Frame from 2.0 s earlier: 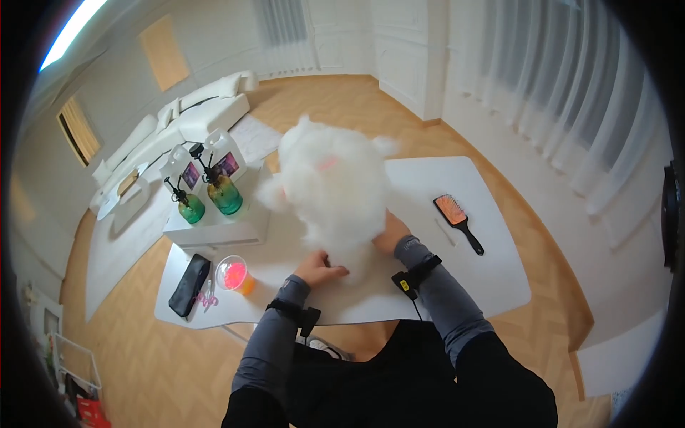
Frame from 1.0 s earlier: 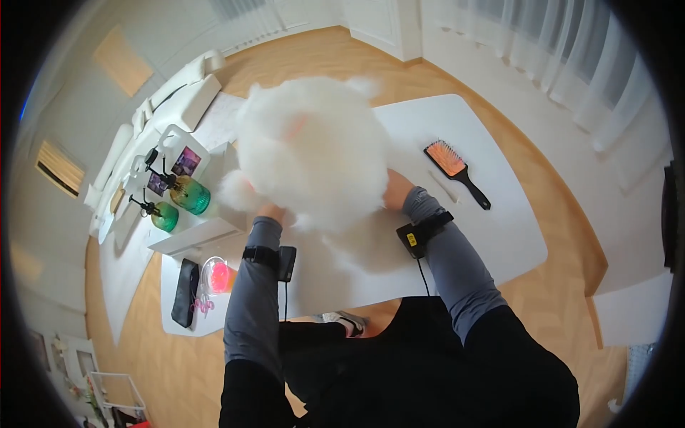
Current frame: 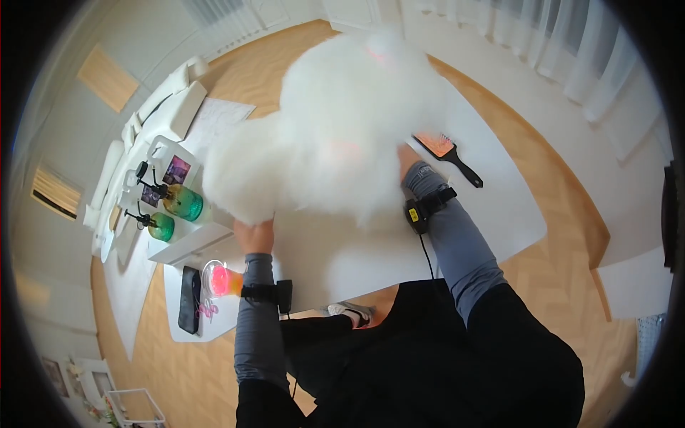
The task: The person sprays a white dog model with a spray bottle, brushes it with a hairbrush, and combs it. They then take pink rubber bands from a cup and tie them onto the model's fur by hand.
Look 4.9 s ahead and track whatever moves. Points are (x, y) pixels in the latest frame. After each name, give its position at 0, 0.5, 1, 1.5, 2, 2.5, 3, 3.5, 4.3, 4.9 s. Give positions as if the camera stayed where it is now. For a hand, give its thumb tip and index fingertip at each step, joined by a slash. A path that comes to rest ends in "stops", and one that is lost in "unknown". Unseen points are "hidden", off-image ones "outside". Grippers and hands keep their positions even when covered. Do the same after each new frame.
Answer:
fluffy white dog model: (321, 144) (315, 142) (314, 147) (310, 146) (309, 142) (307, 137) (303, 140) (299, 142) (307, 144) (321, 133)
thin white comb: (429, 169) (425, 169) (421, 169) (325, 147) (343, 191) (308, 199) (340, 199) (281, 220) (239, 207) (203, 194)
left hand: (267, 208)/(259, 198) (269, 222)/(257, 213) (274, 225)/(256, 216) (273, 225)/(256, 217) (275, 225)/(258, 217) (276, 225)/(258, 216) (276, 222)/(257, 215) (275, 224)/(256, 215) (244, 229)/(250, 219) (239, 227)/(252, 222)
right hand: (378, 159)/(373, 143) (427, 169)/(433, 159) (434, 176)/(430, 168) (336, 159)/(329, 145) (355, 193)/(345, 185) (319, 206)/(309, 203) (341, 202)/(338, 193) (281, 225)/(283, 218) (281, 241)/(275, 236) (221, 201)/(208, 188)

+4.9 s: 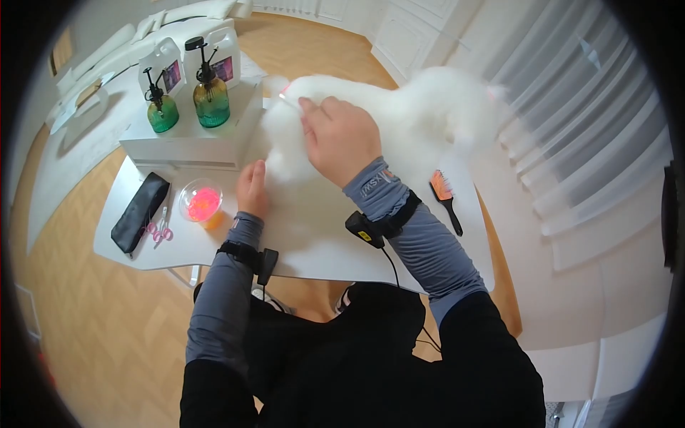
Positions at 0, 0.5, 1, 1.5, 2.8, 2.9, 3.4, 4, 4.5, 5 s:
fluffy white dog model: (387, 131) (371, 123) (369, 124) (376, 131) (362, 124) (358, 124) (333, 144) (383, 117) stops
thin white comb: (292, 104) (282, 170) (407, 130) (442, 118) (384, 96) (377, 94) (302, 82) (263, 135) hidden hidden
left hand: (259, 163)/(267, 166) (253, 160)/(258, 154) (271, 151)/(273, 147) (289, 169)/(278, 153) (292, 171)/(280, 153) (293, 170)/(282, 153) (293, 169)/(281, 153) (298, 169)/(282, 151) (297, 167)/(281, 150) (266, 151)/(273, 152)
right hand: (309, 121)/(307, 102) (308, 184)/(299, 166) (405, 147)/(410, 120) (438, 142)/(449, 113) (384, 100)/(389, 94) (373, 95)/(379, 92) (314, 85)/(315, 83) (275, 134)/(272, 126) (277, 136)/(284, 133) (273, 112)/(281, 111)

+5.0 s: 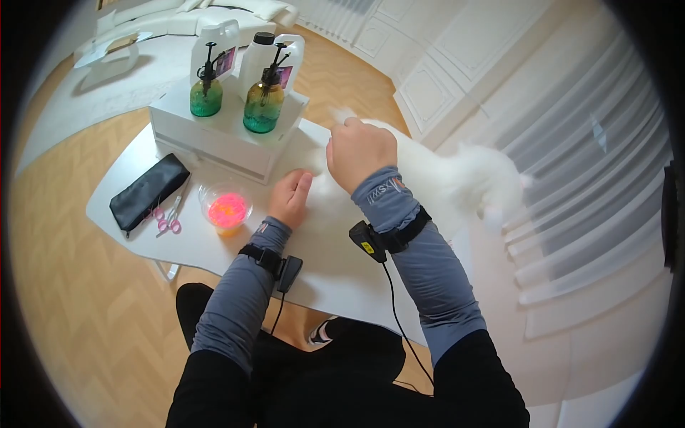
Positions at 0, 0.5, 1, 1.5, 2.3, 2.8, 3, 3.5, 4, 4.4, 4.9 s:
fluffy white dog model: (422, 180) (408, 184) (408, 184) (408, 184) (408, 184) (412, 182) (412, 183) (408, 186) stops
thin white comb: hidden hidden (305, 188) (309, 230) (349, 241) (397, 234) (397, 235) (408, 245) (419, 255) (430, 259) (432, 247)
left hand: (308, 176)/(311, 179) (273, 164)/(293, 172) (262, 169)/(287, 172) (264, 167)/(290, 172) (303, 173)/(311, 171) (336, 207)/(314, 174) (337, 207)/(319, 178) (321, 191)/(314, 178) (322, 192)/(312, 176) (318, 190)/(310, 176) (316, 189)/(306, 175)
right hand: (334, 143)/(341, 145) (307, 212)/(310, 205) (305, 206)/(309, 198) (316, 239)/(312, 230) (354, 247)/(354, 241) (396, 232)/(397, 227) (398, 237)/(398, 232) (338, 241)/(341, 236) (415, 250)/(416, 244) (437, 264)/(436, 255) (436, 248)/(435, 245)

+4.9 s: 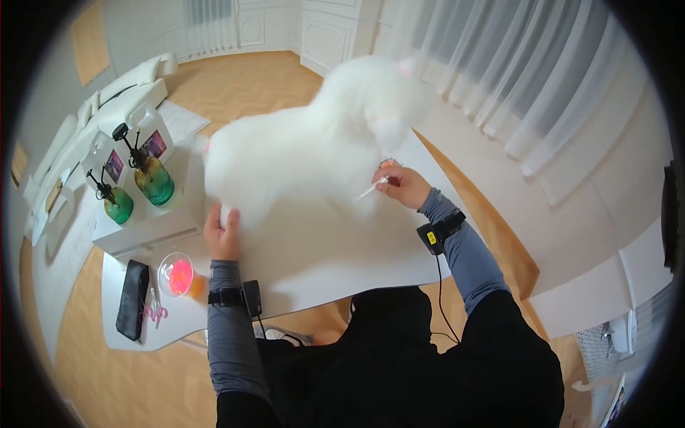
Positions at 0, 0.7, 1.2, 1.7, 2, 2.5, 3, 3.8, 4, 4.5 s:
thin white comb: (372, 188) (353, 147) (356, 154) (354, 150) (371, 98) (380, 51) (389, 81) (399, 119) (434, 93) (418, 138)
right hand: (377, 187)/(375, 184) (366, 160)/(365, 152) (368, 168)/(371, 157) (366, 161)/(367, 149) (386, 106)/(385, 94) (387, 64)/(389, 58) (321, 119)/(329, 119) (413, 117)/(404, 108) (437, 104)/(429, 94) (427, 138)/(420, 136)

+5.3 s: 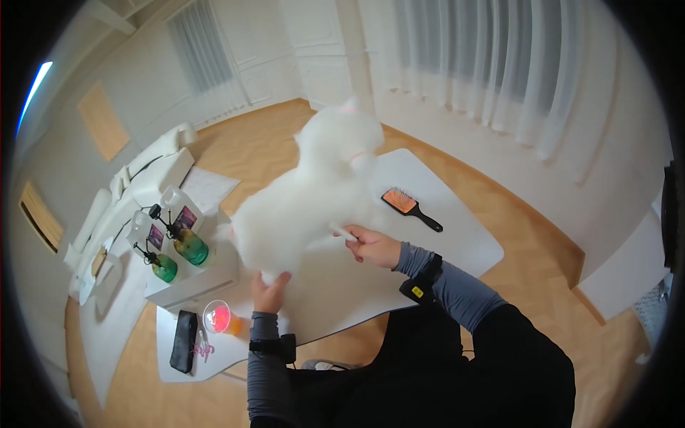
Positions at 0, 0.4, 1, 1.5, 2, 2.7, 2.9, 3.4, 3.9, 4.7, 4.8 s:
fluffy white dog model: (305, 200) (310, 203) (312, 201) (310, 204) (275, 205) (283, 208) (288, 212) (284, 208) (283, 220) (288, 225) (289, 226)
left hand: (285, 273)/(277, 264) (307, 286)/(297, 271) (266, 261)/(259, 241) (280, 258)/(276, 241) (281, 269)/(275, 255) (347, 256)/(337, 248) (319, 257)/(310, 258) (284, 260)/(272, 251) (291, 283)/(283, 269) (283, 289)/(273, 271) (285, 289)/(275, 273)
right hand: (345, 248)/(336, 237) (303, 286)/(312, 253) (303, 283)/(313, 259) (310, 286)/(311, 261) (311, 262)/(305, 241) (349, 231)/(343, 208) (365, 217)/(355, 204) (367, 210)/(368, 208) (360, 200)/(354, 190) (373, 247)/(372, 233) (374, 249)/(372, 234)

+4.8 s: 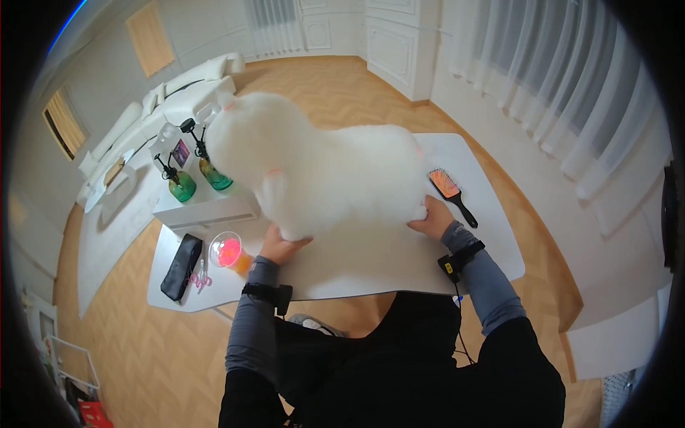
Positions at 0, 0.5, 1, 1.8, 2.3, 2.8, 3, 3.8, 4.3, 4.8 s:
thin white comb: hidden hidden (424, 207) hidden hidden (364, 210) (359, 211) (334, 216) (315, 220) (279, 224)
left hand: (306, 238)/(300, 218) (300, 236)/(302, 223) (305, 235)/(300, 217) (281, 221)/(288, 218) (281, 218)/(290, 216) (284, 219)/(290, 215) (283, 218)/(291, 218) (274, 211)/(291, 218) (265, 207)/(290, 207) (254, 208)/(281, 209)
right hand: (409, 223)/(412, 208) (413, 230)/(414, 211) (428, 214)/(430, 200) (389, 206)/(379, 198) (375, 215)/(366, 211) (375, 221)/(377, 217) (355, 214)/(356, 210) (312, 259)/(311, 255) (321, 231)/(318, 225) (299, 235)/(290, 227)

